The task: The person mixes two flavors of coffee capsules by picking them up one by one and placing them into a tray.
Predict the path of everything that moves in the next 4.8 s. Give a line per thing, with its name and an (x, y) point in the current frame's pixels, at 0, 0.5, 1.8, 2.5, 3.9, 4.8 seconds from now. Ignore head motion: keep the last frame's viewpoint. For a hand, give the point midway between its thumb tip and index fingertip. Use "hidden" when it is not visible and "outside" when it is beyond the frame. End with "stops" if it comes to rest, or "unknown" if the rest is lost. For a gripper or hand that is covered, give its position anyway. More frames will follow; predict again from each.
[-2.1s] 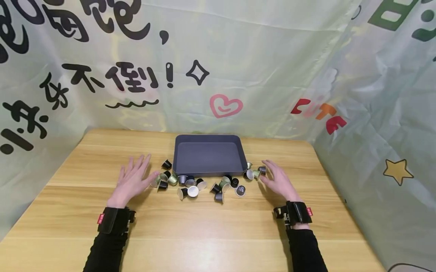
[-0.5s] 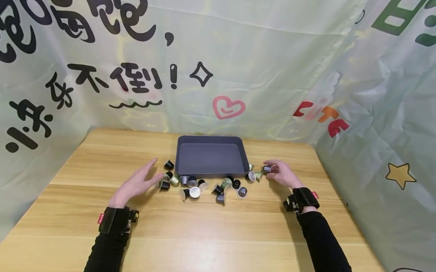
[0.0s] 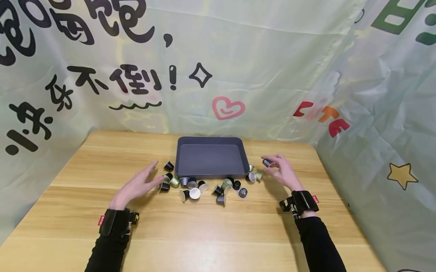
dark blue coffee capsule: (266, 162) (260, 160) (238, 162) (234, 164) stops
left hand: (162, 169) (162, 169) (165, 171) (167, 172) (169, 166) (176, 165)
right hand: (268, 164) (260, 162) (237, 163) (234, 166) (269, 168) (267, 168)

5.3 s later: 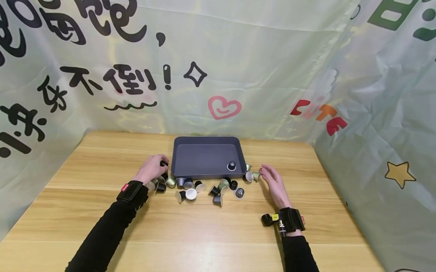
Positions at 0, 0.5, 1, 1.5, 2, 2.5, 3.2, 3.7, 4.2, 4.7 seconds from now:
black coffee capsule: (163, 163) (160, 155) (178, 155) (181, 163) (182, 167) stops
left hand: (170, 165) (166, 155) (186, 156) (188, 158) (167, 163) (163, 165) stops
right hand: (267, 168) (267, 169) (267, 169) (266, 171) (265, 171) (260, 174) (259, 177) (260, 176) (264, 173) (260, 173)

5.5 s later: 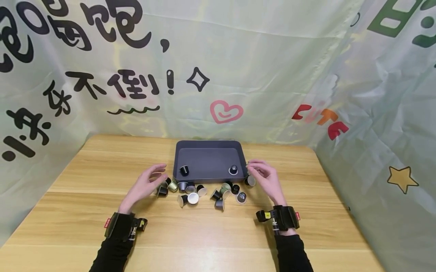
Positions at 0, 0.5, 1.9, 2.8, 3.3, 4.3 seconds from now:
left hand: (168, 171) (169, 172) (172, 176) (171, 180) (172, 183) (173, 190)
right hand: (252, 168) (238, 170) (244, 170) (252, 169) stops

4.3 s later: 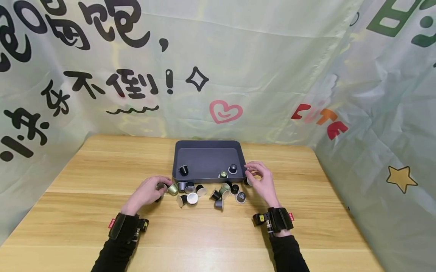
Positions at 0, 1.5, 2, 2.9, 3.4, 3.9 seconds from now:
black coffee capsule: (162, 186) (162, 176) (165, 171) (178, 166) (184, 161) (186, 160)
left hand: (172, 190) (168, 174) (170, 170) (184, 164) (190, 159) (191, 157)

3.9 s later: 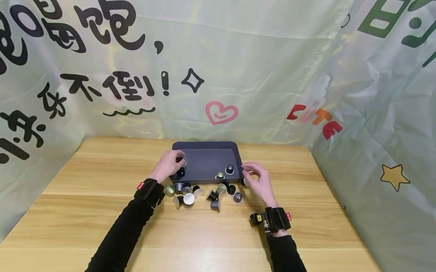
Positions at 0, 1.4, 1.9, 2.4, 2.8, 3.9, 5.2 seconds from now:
green coffee capsule: hidden (148, 194) (150, 191) (150, 189) (149, 189) (147, 186) (151, 173)
left hand: (187, 158) (160, 184) (157, 185) (156, 187) (155, 186) (155, 185) (162, 169)

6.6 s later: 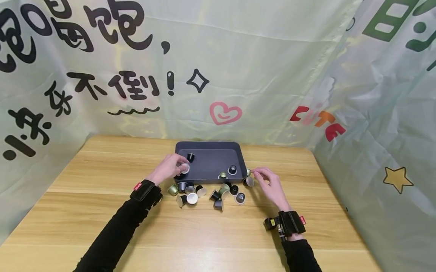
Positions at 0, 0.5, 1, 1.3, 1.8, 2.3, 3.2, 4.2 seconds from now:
green coffee capsule: (183, 168) (192, 171) stops
left hand: (190, 166) (171, 167) (163, 174) stops

